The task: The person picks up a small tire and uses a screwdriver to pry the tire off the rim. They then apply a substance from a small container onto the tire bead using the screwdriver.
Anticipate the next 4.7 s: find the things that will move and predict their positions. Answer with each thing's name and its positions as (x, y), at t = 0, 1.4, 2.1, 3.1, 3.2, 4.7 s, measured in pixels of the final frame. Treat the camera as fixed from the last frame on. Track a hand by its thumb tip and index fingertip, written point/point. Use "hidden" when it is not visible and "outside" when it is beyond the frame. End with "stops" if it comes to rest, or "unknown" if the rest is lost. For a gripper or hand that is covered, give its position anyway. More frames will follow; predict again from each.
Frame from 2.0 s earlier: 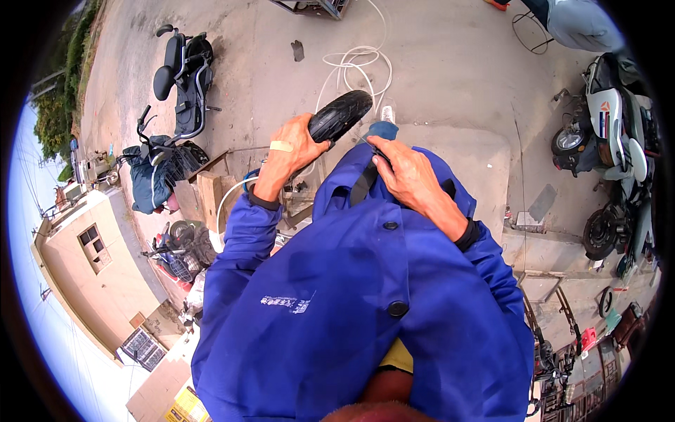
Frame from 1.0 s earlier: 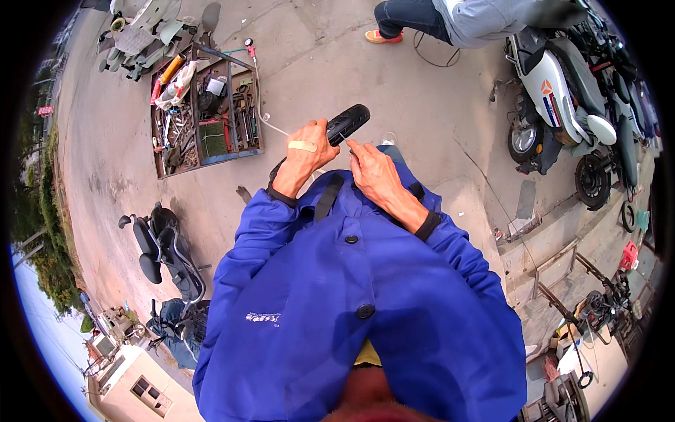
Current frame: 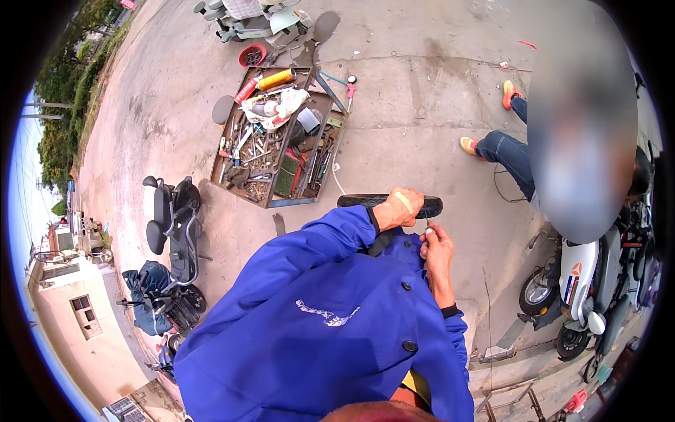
black scooter wheel with tire: (388, 206) (364, 199) (365, 288) (476, 315) (476, 316) hidden
black-handled screwdriver: (428, 230) (395, 175) (390, 183) (404, 298) (408, 305) (377, 369)
left hand: (410, 217)/(414, 201) (374, 199)/(369, 191) (383, 288)/(376, 296) (484, 305)/(488, 310) (485, 307)/(489, 312) unknown
right hand: (429, 230)/(428, 222) (391, 180)/(386, 172) (393, 189)/(384, 187) (409, 299)/(401, 299) (413, 307)/(405, 308) (380, 370)/(378, 369)

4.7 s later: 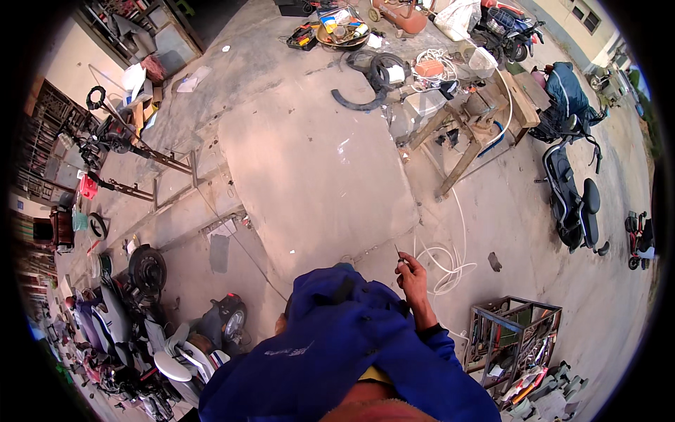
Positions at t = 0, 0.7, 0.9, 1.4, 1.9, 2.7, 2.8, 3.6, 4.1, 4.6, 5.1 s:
black scooter wheel with tire: hidden (265, 248) (254, 238) (215, 182) (220, 71) (279, 28) (282, 31) (300, 49) stops
black-handled screwdriver: (402, 260) (349, 150) (327, 107) (274, 70) (262, 38) (261, 33) (255, 38) (287, 53) (289, 52) stops
right hand: (399, 263)/(397, 255) (348, 151)/(345, 149) (325, 108)/(322, 107) (270, 70)/(272, 74) (258, 36)/(262, 40) (259, 30)/(264, 36) (253, 35)/(258, 41) (285, 54)/(294, 51) stops

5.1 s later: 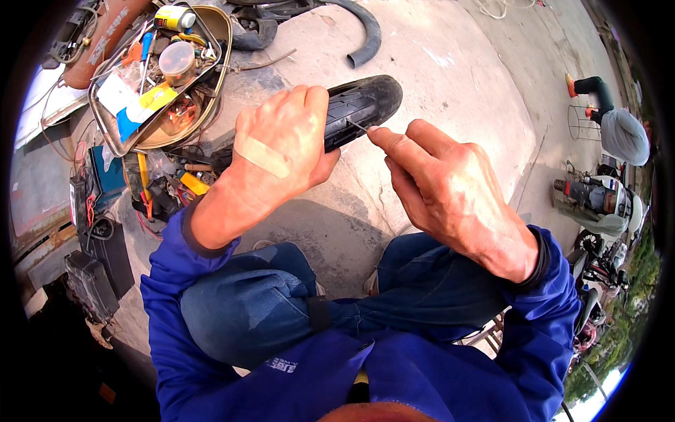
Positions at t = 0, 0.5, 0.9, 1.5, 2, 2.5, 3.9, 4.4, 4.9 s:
black scooter wheel with tire: (329, 116) (307, 126) (305, 145) (299, 144) (302, 141) (303, 136) (325, 162) (330, 162) (329, 131)
black-handled screwdriver: (368, 132) (399, 157) (403, 201) (380, 188) (373, 172) (406, 166) (378, 220) (382, 230) (458, 166)
left hand: (322, 141)/(313, 110) (338, 145)/(335, 124) (342, 181)/(359, 145) (328, 166)/(334, 140) (331, 172)/(338, 140) (353, 159)/(347, 146) (323, 234)/(334, 209) (325, 238)/(334, 209) (249, 169)/(289, 147)
right hand: (402, 166)/(379, 134) (427, 180)/(404, 148) (412, 221)/(391, 187) (394, 222)/(381, 184) (393, 204)/(382, 179) (383, 175)/(369, 126) (375, 230)/(367, 200) (384, 169)/(384, 164) (371, 181)/(348, 151)

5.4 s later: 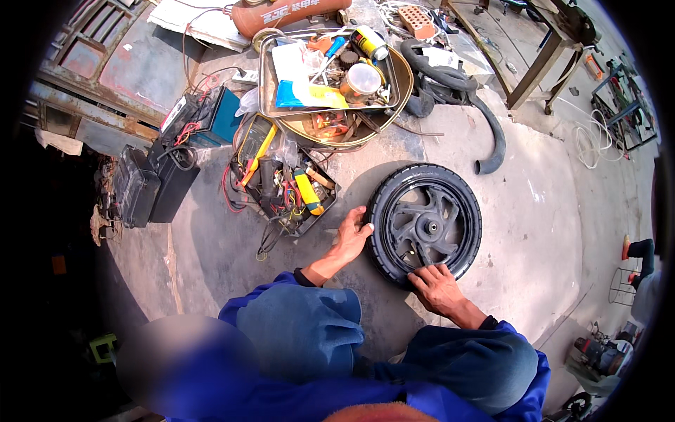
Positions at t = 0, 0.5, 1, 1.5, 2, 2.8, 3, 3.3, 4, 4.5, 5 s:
black-handled screwdriver: (476, 299) (437, 306) stops
left hand: (369, 225)/(364, 211) (336, 151)/(340, 136) (322, 110)/(315, 105) (324, 85)/(328, 77) (344, 91)/(349, 74) (372, 248)/(379, 222) (374, 247)/(381, 221) (376, 247)/(382, 223) (379, 249)/(385, 222) (382, 247)/(387, 220) (341, 200)/(346, 181)
right hand: (418, 289)/(411, 276) (424, 286)/(421, 276) (424, 286)/(422, 275) (422, 287)/(420, 276) (418, 286)/(418, 273) (420, 286)/(420, 274) (422, 285)/(421, 273) stops

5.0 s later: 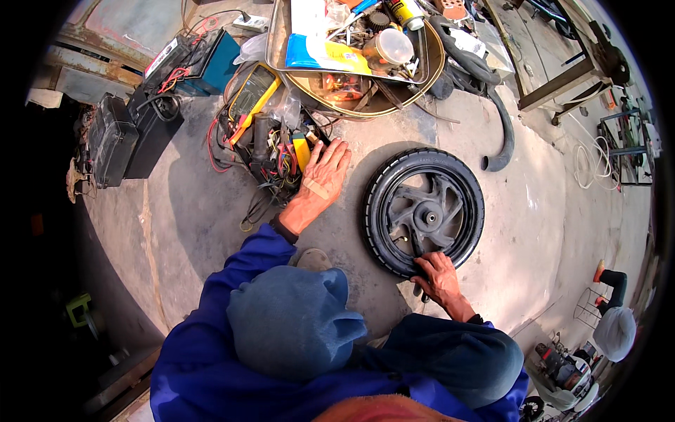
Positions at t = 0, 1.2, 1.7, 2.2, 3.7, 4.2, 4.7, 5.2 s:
black scooter wheel with tire: (425, 215) (425, 215) (425, 215) (425, 215) (425, 215) (420, 215) (428, 201) (435, 199)
black-handled screwdriver: (424, 296) (424, 296) (424, 296) (424, 296) (424, 296) (415, 288) (457, 266) (470, 259)
small thin metal tool: hidden hidden hidden hidden (443, 245) (456, 242) (484, 215) (438, 233)
left hand: (339, 171)/(347, 152) (425, 109)/(413, 102) (420, 95)/(407, 97) (420, 97)/(411, 108) (439, 245)/(437, 242) (362, 252)/(393, 229) (390, 258)/(400, 229) (425, 234)/(432, 222)
right hand: (413, 281)/(417, 260) (409, 279)/(413, 259) (407, 281)/(411, 260) (407, 281)/(412, 260) (447, 248)/(439, 244) (461, 248)/(459, 245) (488, 220)/(483, 217) (443, 236)/(438, 235)

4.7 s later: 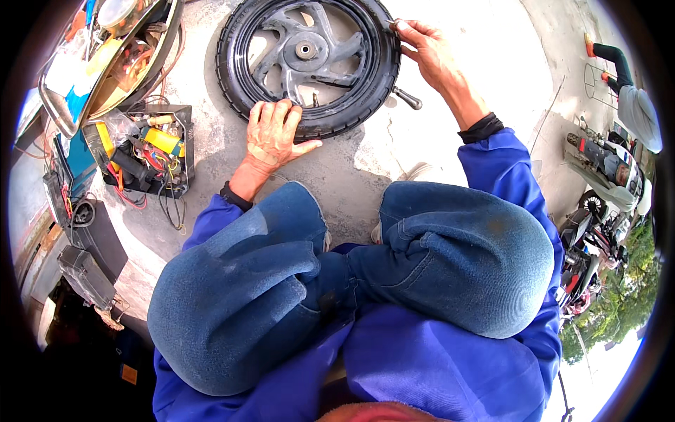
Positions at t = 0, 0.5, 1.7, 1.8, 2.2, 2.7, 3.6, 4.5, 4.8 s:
black-handled screwdriver: (407, 98) (417, 81) stops
small thin metal tool: (391, 23) (348, 80) (339, 75) stops
left hand: (318, 143)/(300, 109) (331, 93)/(329, 75) (334, 83)/(332, 67) (333, 83)/(331, 68) stops
right hand: (401, 26)/(394, 26) (357, 79)/(355, 81) (345, 82)/(340, 78) (345, 85)/(336, 78) (342, 80)/(343, 78) (344, 87)/(328, 69) (352, 85)/(342, 77) (345, 81)/(343, 77) (341, 80)/(338, 77)

